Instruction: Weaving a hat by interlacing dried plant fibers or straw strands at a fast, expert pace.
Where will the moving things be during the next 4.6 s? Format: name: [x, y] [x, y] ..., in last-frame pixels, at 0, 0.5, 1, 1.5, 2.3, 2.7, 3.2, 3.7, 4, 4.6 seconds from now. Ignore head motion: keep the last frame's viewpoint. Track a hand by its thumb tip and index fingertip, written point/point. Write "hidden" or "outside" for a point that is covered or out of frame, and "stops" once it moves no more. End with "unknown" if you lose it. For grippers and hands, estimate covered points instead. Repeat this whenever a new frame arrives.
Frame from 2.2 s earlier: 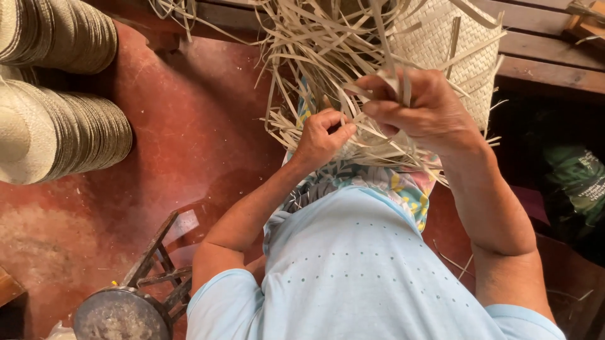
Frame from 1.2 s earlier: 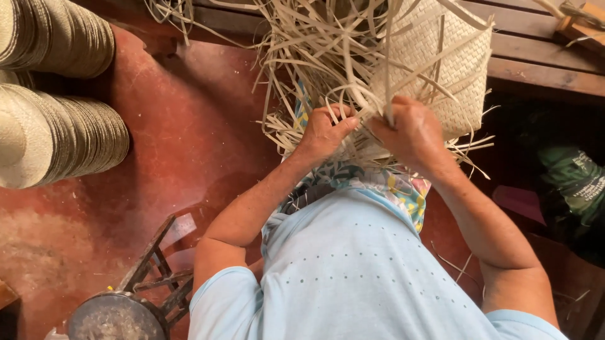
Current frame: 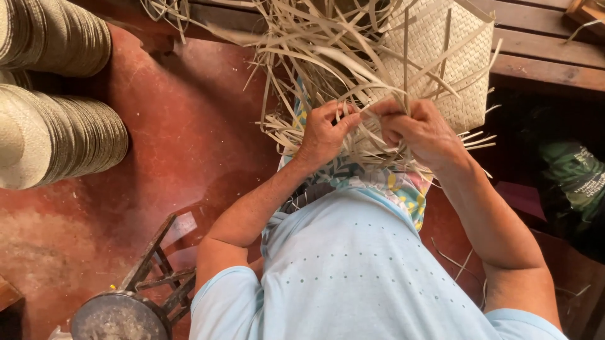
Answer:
left hand: [363, 114]/[357, 118] [359, 114]/[352, 130] [363, 106]/[354, 125] [369, 112]/[349, 119] [282, 35]/[284, 38] [350, 114]/[336, 138] [363, 110]/[356, 106] [350, 102]/[345, 114] [360, 99]/[346, 117] [356, 94]/[348, 100]
right hand: [383, 125]/[374, 130] [370, 103]/[387, 110] [369, 134]/[372, 128] [463, 166]/[517, 163] [367, 151]/[380, 162] [367, 154]/[379, 161] [368, 101]/[362, 108] [357, 108]/[362, 102] [277, 179]/[277, 174] [361, 136]/[375, 145]

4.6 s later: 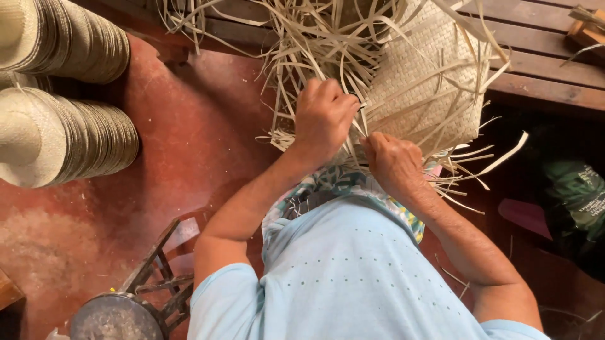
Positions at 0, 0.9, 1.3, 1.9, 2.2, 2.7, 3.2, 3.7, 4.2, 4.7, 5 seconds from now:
left hand: [357, 102]/[350, 108] [328, 131]/[324, 133] [329, 142]/[330, 140] [332, 143]/[333, 139] [337, 144]/[331, 139] [335, 137]/[333, 142] [337, 138]/[335, 142] [335, 137]/[336, 139] [337, 133]/[336, 139] [340, 131]/[341, 136] [341, 137]/[337, 142]
right hand: [362, 143]/[375, 152] [364, 144]/[373, 152] [346, 140]/[356, 140] [328, 151]/[327, 146] [333, 121]/[332, 120] [366, 127]/[363, 133] [345, 132]/[340, 130] [340, 139]/[343, 132] [350, 145]/[358, 142] [356, 144]/[348, 145] [347, 121]/[334, 119]

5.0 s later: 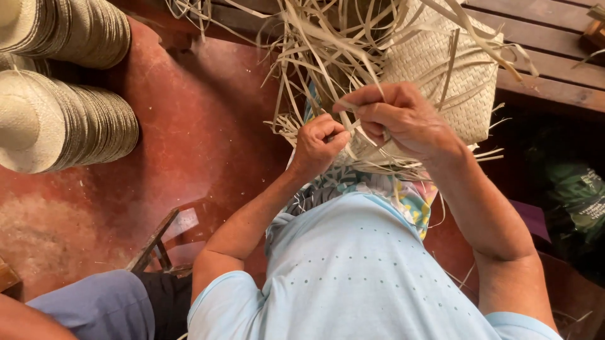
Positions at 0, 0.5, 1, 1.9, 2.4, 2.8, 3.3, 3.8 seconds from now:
left hand: [349, 133]/[346, 138] [349, 130]/[345, 135] [352, 130]/[340, 143] [356, 130]/[348, 134] [357, 128]/[347, 140] stops
right hand: [359, 118]/[345, 115] [350, 118]/[353, 113] [359, 140]/[356, 137] [374, 153]/[370, 153] [372, 126]/[363, 120] [368, 112]/[354, 96] [361, 121]/[378, 121] [361, 109]/[372, 108]

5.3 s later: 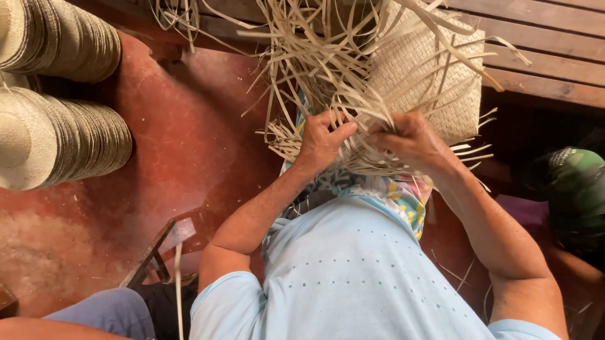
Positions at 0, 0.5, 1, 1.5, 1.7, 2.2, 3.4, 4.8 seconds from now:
left hand: [355, 122]/[349, 128] [359, 128]/[349, 141] [356, 124]/[360, 123] [363, 120]/[346, 136] [363, 119]/[342, 133] [334, 79]/[336, 79] [355, 122]/[346, 116] [347, 111]/[333, 137]
right hand: [374, 142]/[371, 144] [367, 113]/[359, 103] [359, 117]/[374, 115] [461, 103]/[469, 109] [463, 165]/[463, 143] [377, 170]/[382, 174] [383, 166]/[383, 148] [339, 115]/[343, 112]

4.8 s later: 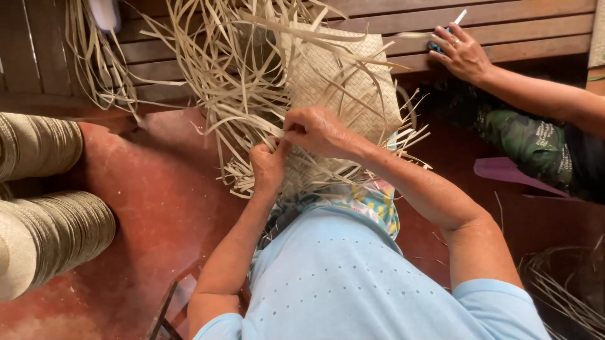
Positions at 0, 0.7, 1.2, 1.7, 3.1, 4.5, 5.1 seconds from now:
left hand: [291, 132]/[287, 157] [266, 130]/[282, 141] [281, 148]/[272, 148] [287, 160]/[286, 156] [290, 155]/[292, 158] [289, 149]/[290, 156] [291, 149]/[292, 151]
right hand: [285, 137]/[288, 133] [234, 231]/[226, 224] [310, 164]/[323, 160] [313, 159]/[322, 156] [317, 129]/[321, 135] [306, 166]/[307, 162] [313, 169]/[313, 167]

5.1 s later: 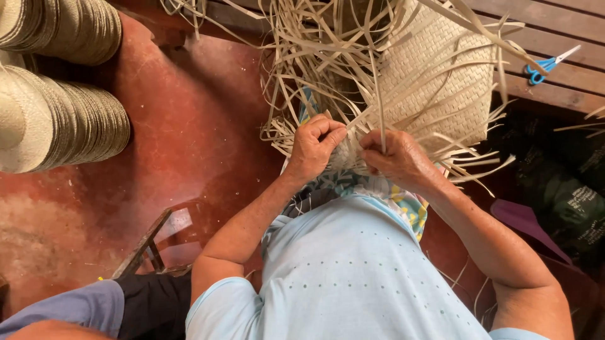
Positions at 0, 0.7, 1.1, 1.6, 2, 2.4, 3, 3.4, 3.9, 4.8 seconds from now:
left hand: [348, 130]/[347, 132] [345, 132]/[342, 136] [347, 130]/[344, 137] [348, 129]/[345, 138] [353, 127]/[338, 142] [352, 129]/[336, 143] [353, 134]/[341, 147] [356, 124]/[347, 134] [353, 127]/[353, 127] [365, 125]/[355, 140]
right hand: [362, 159]/[362, 157] [347, 124]/[367, 129] [349, 120]/[353, 124] [354, 160]/[372, 159] [367, 147]/[380, 146] [371, 159]/[374, 165] [365, 117]/[360, 114] [370, 150]/[367, 144] [359, 122]/[363, 124] [378, 135]/[386, 129]

